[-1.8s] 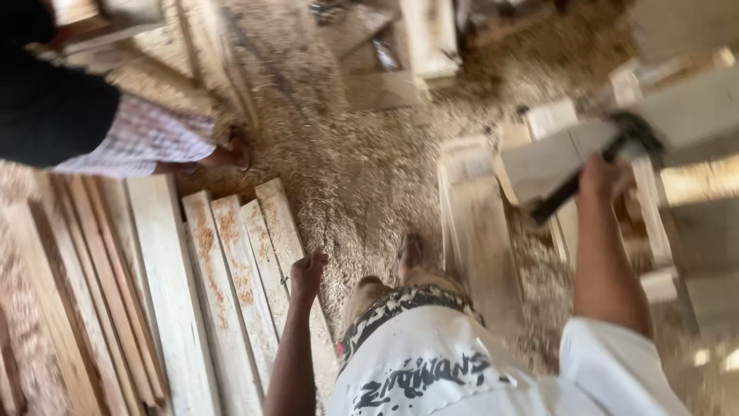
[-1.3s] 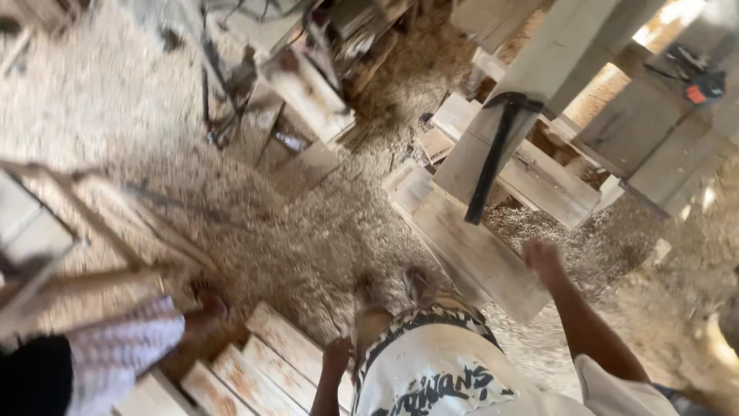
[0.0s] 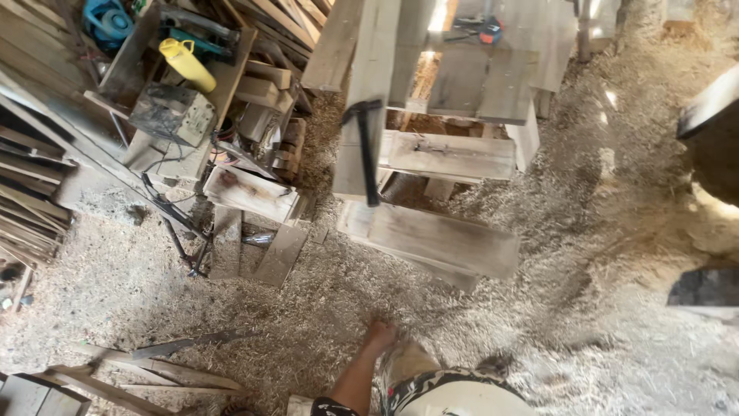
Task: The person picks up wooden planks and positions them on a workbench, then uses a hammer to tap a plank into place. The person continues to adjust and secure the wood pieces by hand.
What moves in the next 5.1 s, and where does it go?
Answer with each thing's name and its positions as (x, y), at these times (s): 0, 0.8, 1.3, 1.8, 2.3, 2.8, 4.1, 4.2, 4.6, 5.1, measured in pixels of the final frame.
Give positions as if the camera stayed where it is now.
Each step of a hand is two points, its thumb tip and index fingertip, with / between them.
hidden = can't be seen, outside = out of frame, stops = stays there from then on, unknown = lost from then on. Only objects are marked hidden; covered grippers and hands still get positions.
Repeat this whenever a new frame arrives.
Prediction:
left hand: (414, 322)/(400, 318) (527, 320)/(507, 325) (639, 279)/(616, 291) (528, 308)/(519, 304) (504, 370)/(499, 370) (480, 339)/(472, 353) (602, 138)/(594, 154) (609, 98)/(608, 108) outside outside
right hand: (577, 378)/(581, 373) outside outside outside outside outside outside/(737, 199) outside outside outside/(737, 143)

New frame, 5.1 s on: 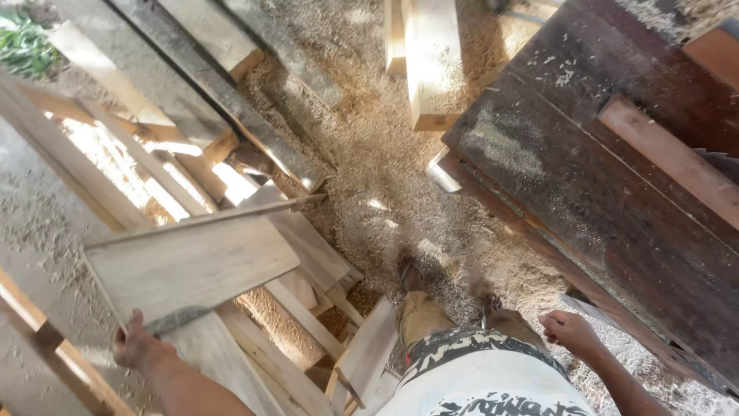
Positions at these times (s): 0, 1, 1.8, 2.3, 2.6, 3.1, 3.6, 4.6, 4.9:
pale wooden panel assembly with attached plank and long strip: (191, 266) (291, 219) (463, 277) (678, 359) (678, 380) (628, 394) (684, 385) (674, 363) (660, 362)
left hand: (135, 306)/(123, 310) (247, 269)/(223, 259) (392, 283)/(395, 252) (685, 295)/(697, 274) outside (728, 332)/outside (661, 301)/(686, 291) (651, 285)/(682, 271) (647, 283)/(676, 270)
right hand: (536, 315)/(537, 323) (458, 258)/(459, 264) (529, 309)/(542, 271) outside/(731, 413) outside outside outside outside outside

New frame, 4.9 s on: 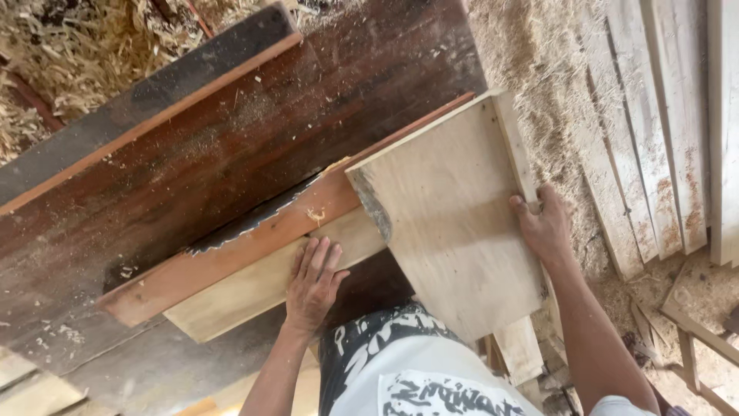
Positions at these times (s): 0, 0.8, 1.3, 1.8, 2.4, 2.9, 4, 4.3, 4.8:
pale wooden panel assembly with attached plank and long strip: (448, 220) (446, 214) (436, 216) (439, 213) (444, 235) (432, 234) (450, 211) stops
left hand: (346, 272)/(339, 248) (340, 273)/(335, 249) (331, 278)/(326, 253) (331, 270)/(325, 248) (334, 261)/(326, 237) (333, 268)/(326, 243) (347, 267)/(345, 239) (347, 266)/(346, 239) (341, 277)/(345, 246)
right hand: (516, 199)/(535, 199) (511, 201)/(528, 202) (502, 202)/(524, 203) (496, 191)/(519, 198) (501, 246)/(525, 234) (507, 166)/(505, 157) (527, 167)/(528, 149) (529, 169)/(528, 153) (533, 176)/(528, 163)

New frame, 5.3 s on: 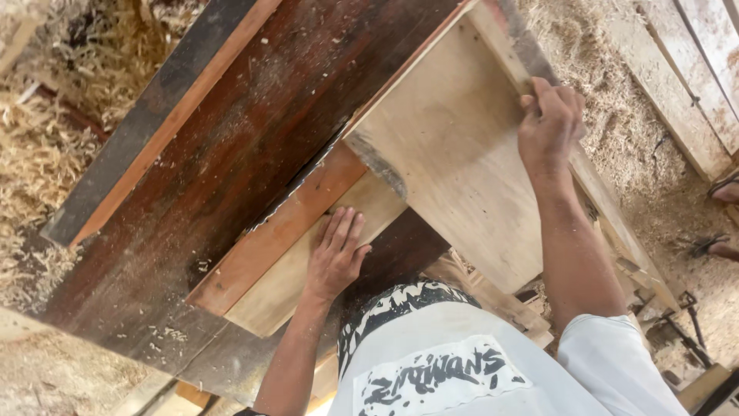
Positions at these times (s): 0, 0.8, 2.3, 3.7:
pale wooden panel assembly with attached plank and long strip: (458, 150) (457, 158) (449, 151) (424, 157)
left hand: (368, 244)/(361, 215) (353, 226)/(334, 200) (350, 213)/(323, 186) (490, 293)/(476, 295)
right hand: (530, 88)/(528, 76) (631, 247)/(634, 237) unknown

